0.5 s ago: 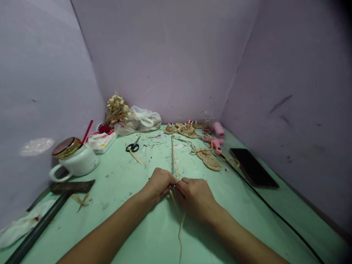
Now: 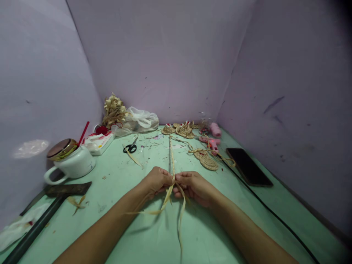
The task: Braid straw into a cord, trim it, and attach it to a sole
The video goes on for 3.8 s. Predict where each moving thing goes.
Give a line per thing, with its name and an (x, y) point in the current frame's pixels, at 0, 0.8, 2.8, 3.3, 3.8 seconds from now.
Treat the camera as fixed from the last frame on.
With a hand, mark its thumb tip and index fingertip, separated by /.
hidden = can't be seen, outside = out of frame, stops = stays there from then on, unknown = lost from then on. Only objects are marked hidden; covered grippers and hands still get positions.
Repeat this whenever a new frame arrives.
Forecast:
short loose straw strip: (134, 159) (134, 159) (134, 159) (126, 161) (126, 166)
left hand: (173, 183)/(172, 184) (183, 197)/(180, 199) (176, 189)/(174, 189) unknown
right hand: (176, 178)/(175, 181) (175, 184)/(176, 184) (183, 180)/(181, 179) (140, 164)/(138, 165) (138, 162)/(138, 165)

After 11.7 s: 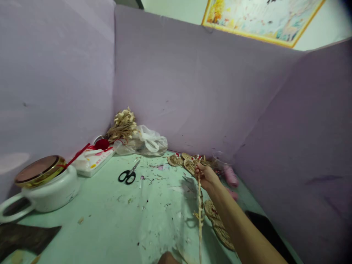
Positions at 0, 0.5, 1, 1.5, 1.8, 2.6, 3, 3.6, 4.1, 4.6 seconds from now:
braided straw cord: (200, 209) (168, 189) (159, 172) (182, 167) (177, 161) (165, 187) (165, 183) (164, 185) (168, 194) (168, 199)
right hand: (195, 163)/(194, 164) (194, 172)/(188, 170) (170, 179)/(168, 182) (207, 159)/(202, 156) (189, 165)/(185, 173) (168, 188)/(169, 193) (167, 186)/(170, 179) (166, 181)/(166, 183) (168, 189)/(169, 194) (169, 194)/(170, 193)

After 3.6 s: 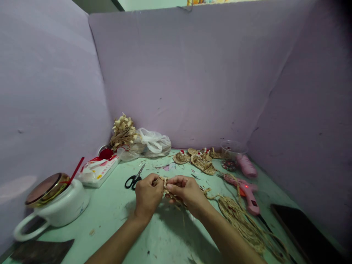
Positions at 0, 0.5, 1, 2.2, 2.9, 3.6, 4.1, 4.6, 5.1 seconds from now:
braided straw cord: (167, 188) (172, 196) (173, 202) (186, 186) (187, 184) (184, 185) stops
left hand: (159, 180)/(162, 185) (162, 185)/(163, 189) (162, 186)/(165, 194) (181, 176)/(182, 179) (182, 176)/(181, 176) (181, 175)/(181, 177) (181, 176)/(182, 177) (182, 175)/(182, 176) (183, 173)/(181, 176)
right hand: (165, 184)/(168, 186) (170, 192)/(173, 196) (173, 196)/(173, 195) (187, 168)/(186, 170) (190, 169)/(189, 170) (189, 171)/(189, 176) (188, 165)/(190, 169) (188, 169)/(183, 167) (188, 178)/(183, 174)

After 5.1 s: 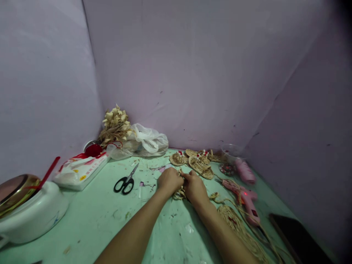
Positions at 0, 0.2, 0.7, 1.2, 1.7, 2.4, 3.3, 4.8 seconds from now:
braided straw cord: (180, 188) (181, 189) (182, 187) (181, 180) (181, 179) (181, 178) (179, 178) (184, 182)
left hand: (180, 177)/(177, 179) (180, 177)/(178, 180) (177, 180)/(178, 180) (179, 179)/(176, 176) (181, 177)/(178, 178) (179, 179)/(177, 177) (177, 179)/(177, 180) (184, 178)/(186, 180)
right hand: (186, 183)/(180, 177) (187, 185)/(182, 174) (194, 184)/(189, 181) (200, 181)/(195, 174) (181, 178)/(178, 177) (181, 179)/(182, 177) (181, 178)/(181, 179) (184, 180)/(182, 179)

